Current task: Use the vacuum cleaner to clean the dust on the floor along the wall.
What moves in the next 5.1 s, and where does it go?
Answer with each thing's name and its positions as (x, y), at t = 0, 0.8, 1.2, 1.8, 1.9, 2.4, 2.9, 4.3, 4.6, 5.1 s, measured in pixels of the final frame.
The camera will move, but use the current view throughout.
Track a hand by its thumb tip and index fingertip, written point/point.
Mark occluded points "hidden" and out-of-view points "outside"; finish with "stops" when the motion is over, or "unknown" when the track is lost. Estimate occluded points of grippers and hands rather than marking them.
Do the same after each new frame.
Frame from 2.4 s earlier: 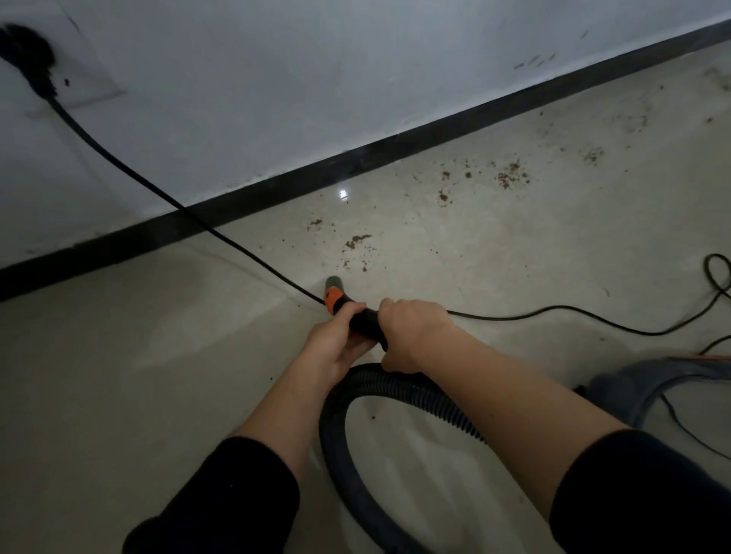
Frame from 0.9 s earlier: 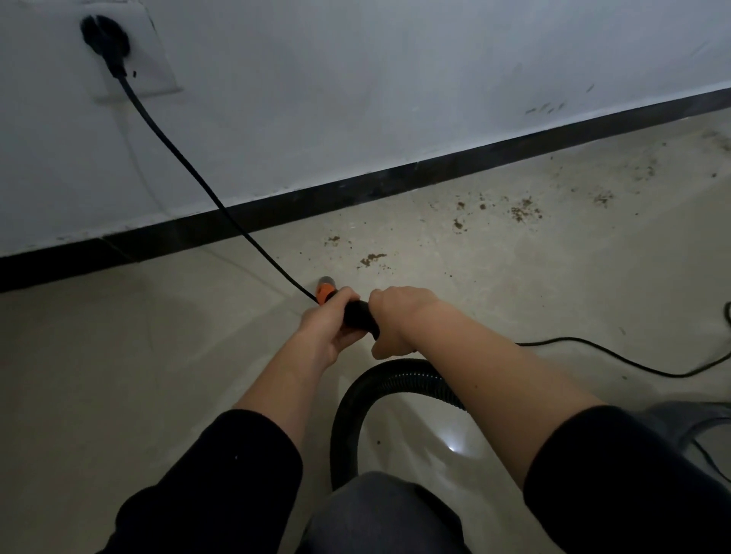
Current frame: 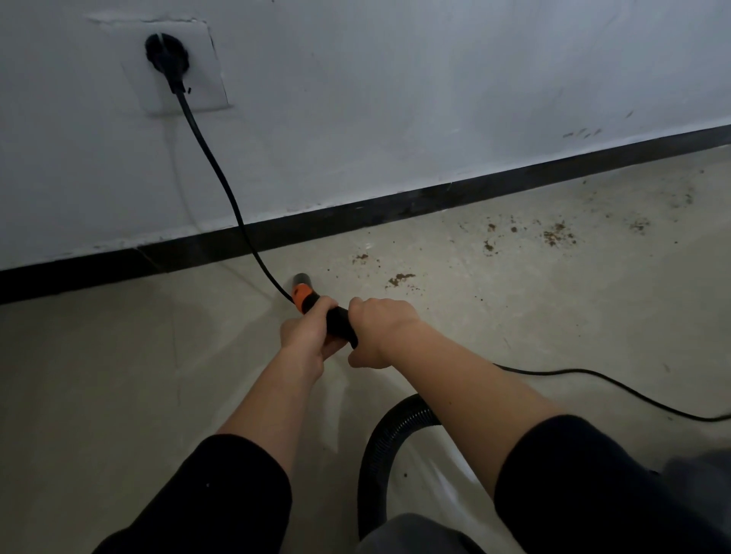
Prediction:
black vacuum hose with orange-tipped nozzle handle: (337, 321) (370, 324) (403, 332) (445, 337) (447, 336) (427, 327) (439, 320) (381, 304) (372, 300) (348, 299)
left hand: (339, 305)/(328, 316) (377, 305)/(369, 318) (409, 314)/(403, 325) (453, 317)/(445, 330) (455, 317)/(446, 330) (429, 310)/(421, 322) (443, 303)/(435, 317) (382, 286)/(372, 300) (373, 284)/(363, 295) (347, 283)/(337, 291)
right hand: (353, 345)/(356, 315) (388, 347)/(394, 328) (425, 357)/(428, 340) (469, 360)/(477, 352) (471, 359)/(477, 349) (446, 351)/(452, 333) (460, 345)/(464, 328) (393, 332)/(402, 303) (384, 329)/(394, 301) (359, 328)/(368, 301)

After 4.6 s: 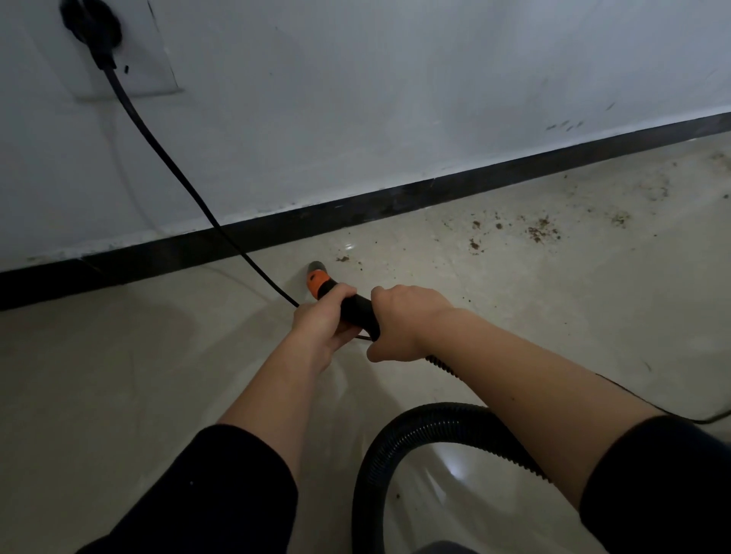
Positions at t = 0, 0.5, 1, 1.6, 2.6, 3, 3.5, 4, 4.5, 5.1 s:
black vacuum hose with orange-tipped nozzle handle: (355, 310) (328, 310) (344, 299) (377, 307) (433, 324) (433, 321) (409, 306) (369, 298) (364, 282) (386, 281)
left hand: (356, 291)/(345, 303) (327, 292)/(316, 300) (342, 280)/(333, 290) (374, 288)/(368, 296) (431, 304)/(429, 314) (432, 302)/(430, 311) (408, 289)/(403, 297) (364, 281)/(357, 288) (358, 264)/(350, 275) (383, 262)/(375, 271)
right hand: (370, 343)/(380, 311) (342, 343)/(352, 312) (361, 334)/(366, 290) (392, 340)/(402, 309) (452, 360)/(466, 335) (454, 357)/(467, 331) (428, 338)/(439, 309) (391, 326)/(397, 298) (379, 309)/(388, 282) (399, 308)/(412, 285)

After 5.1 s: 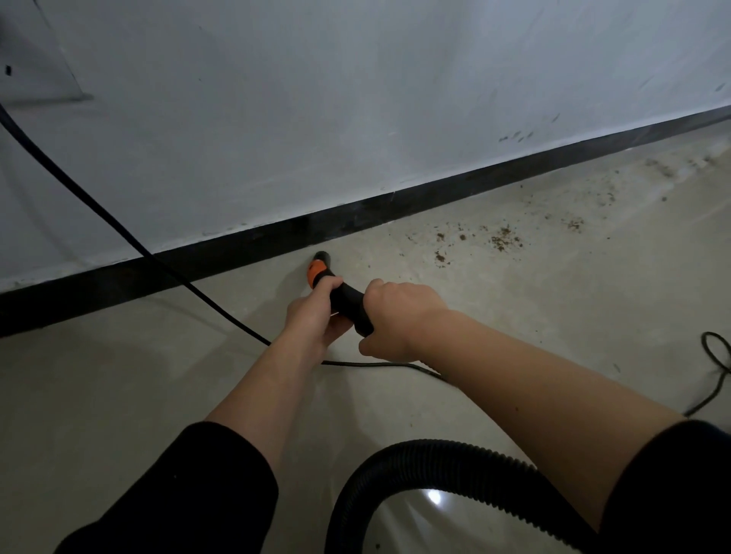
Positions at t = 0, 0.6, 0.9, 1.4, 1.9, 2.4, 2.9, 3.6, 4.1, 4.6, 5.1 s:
black vacuum hose with orange-tipped nozzle handle: (347, 300) (392, 317) (405, 332) (429, 344) (466, 354) (455, 332) (434, 312) (397, 300) (400, 295) (383, 287) (366, 277)
left hand: (342, 280)/(335, 291) (390, 297)/(386, 307) (402, 310)/(398, 314) (426, 324)/(422, 328) (466, 336)/(460, 350) (448, 311)/(444, 313) (428, 293)/(422, 303) (384, 277)/(381, 293) (394, 274)/(384, 288) (378, 264)/(366, 279) (355, 255)/(345, 270)
right hand: (362, 331)/(375, 304) (411, 351)/(424, 326) (427, 366)/(441, 345) (453, 385)/(468, 361) (491, 395)/(505, 373) (474, 367)/(490, 345) (450, 344)/(468, 324) (413, 331)/(426, 307) (413, 330)/(428, 306) (396, 323)/(411, 298) (374, 310)/(389, 282)

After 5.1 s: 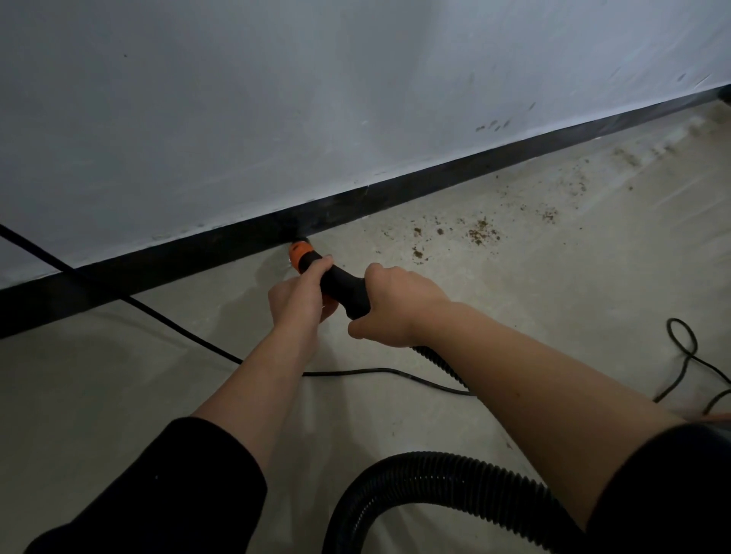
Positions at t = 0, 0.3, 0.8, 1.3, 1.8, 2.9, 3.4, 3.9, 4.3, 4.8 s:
black vacuum hose with orange-tipped nozzle handle: (342, 284) (351, 284) (373, 304) (365, 320) (385, 335) (374, 293) (376, 276) (395, 268) (407, 260) (412, 271)
left hand: (328, 259)/(318, 277) (341, 259)/(329, 276) (369, 279)/(359, 293) (366, 300)/(359, 314) (383, 315)/(377, 330) (366, 273)/(351, 284) (366, 257)/(353, 270) (387, 250)/(378, 261) (402, 243)/(393, 254) (408, 252)/(399, 265)
right hand: (351, 322)/(367, 291) (361, 321)/(378, 293) (383, 344)/(401, 320) (382, 362)/(408, 343) (405, 380)/(432, 362) (394, 325)/(407, 297) (390, 309)/(405, 279) (406, 300)/(421, 274) (417, 290)/(434, 266) (420, 302)/(439, 278)

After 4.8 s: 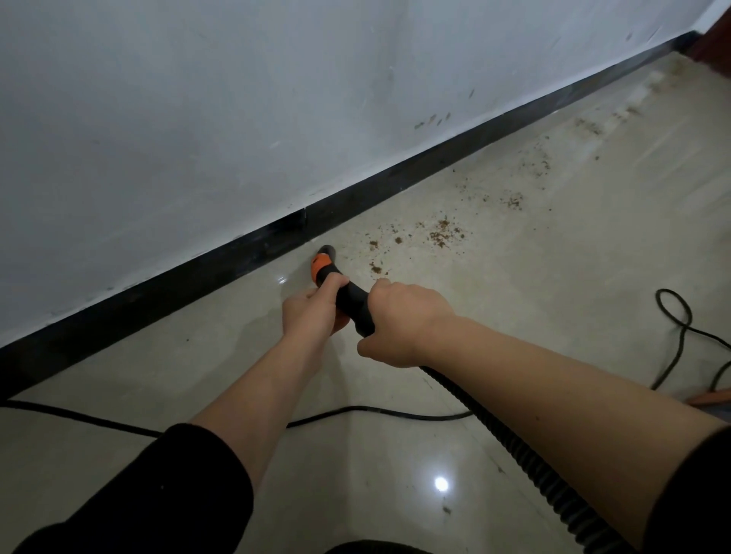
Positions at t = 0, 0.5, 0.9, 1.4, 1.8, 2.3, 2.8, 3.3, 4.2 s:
black vacuum hose with orange-tipped nozzle handle: (352, 299) (364, 318) (352, 334) (384, 353) (404, 363) (422, 354) (420, 334) (398, 318) (408, 298)
left hand: (346, 278)/(341, 293) (358, 296)/(352, 313) (341, 308)/(336, 325) (375, 326)/(369, 347) (400, 335)/(394, 346) (416, 327)/(409, 342) (411, 308)/(404, 327) (387, 293)/(384, 311) (402, 276)/(393, 294)
right hand: (362, 336)/(380, 305) (378, 356)/(397, 327) (371, 370)/(386, 346) (407, 394)/(424, 373) (429, 402)/(455, 390) (443, 390)/(471, 379) (438, 372)/(464, 357) (411, 352)/(437, 334) (419, 333)/(443, 314)

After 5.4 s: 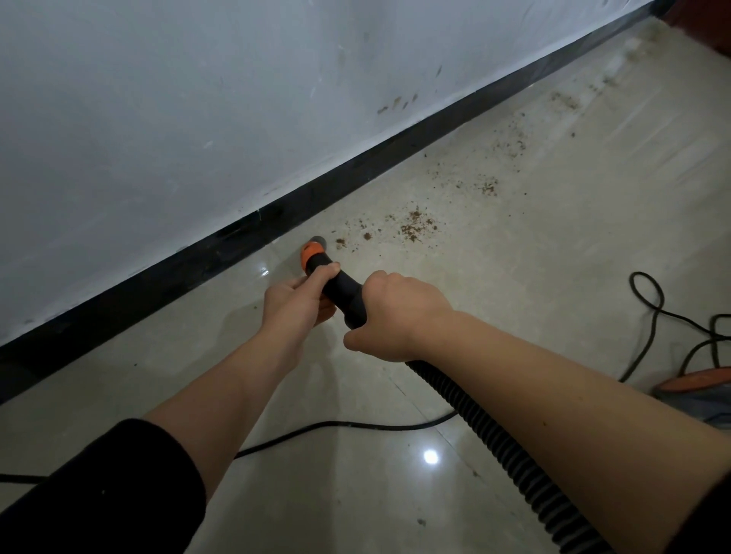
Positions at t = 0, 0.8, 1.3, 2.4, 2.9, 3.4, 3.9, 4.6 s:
black vacuum hose with orange-tipped nozzle handle: (343, 289) (395, 309) (423, 321) (321, 334) (231, 419) (161, 461) (302, 356) (404, 315)
left hand: (336, 263)/(331, 277) (388, 282)/(382, 298) (417, 295)/(410, 311) (310, 309)/(310, 320) (215, 387)/(226, 396) (142, 427)/(156, 435) (299, 325)/(287, 338) (401, 274)/(376, 291)
right hand: (346, 330)/(369, 302) (399, 350)/(429, 332) (431, 362)/(460, 347) (335, 381)/(356, 343) (257, 475)/(269, 422) (191, 516)/(200, 458) (316, 416)/(342, 373) (417, 384)/(462, 353)

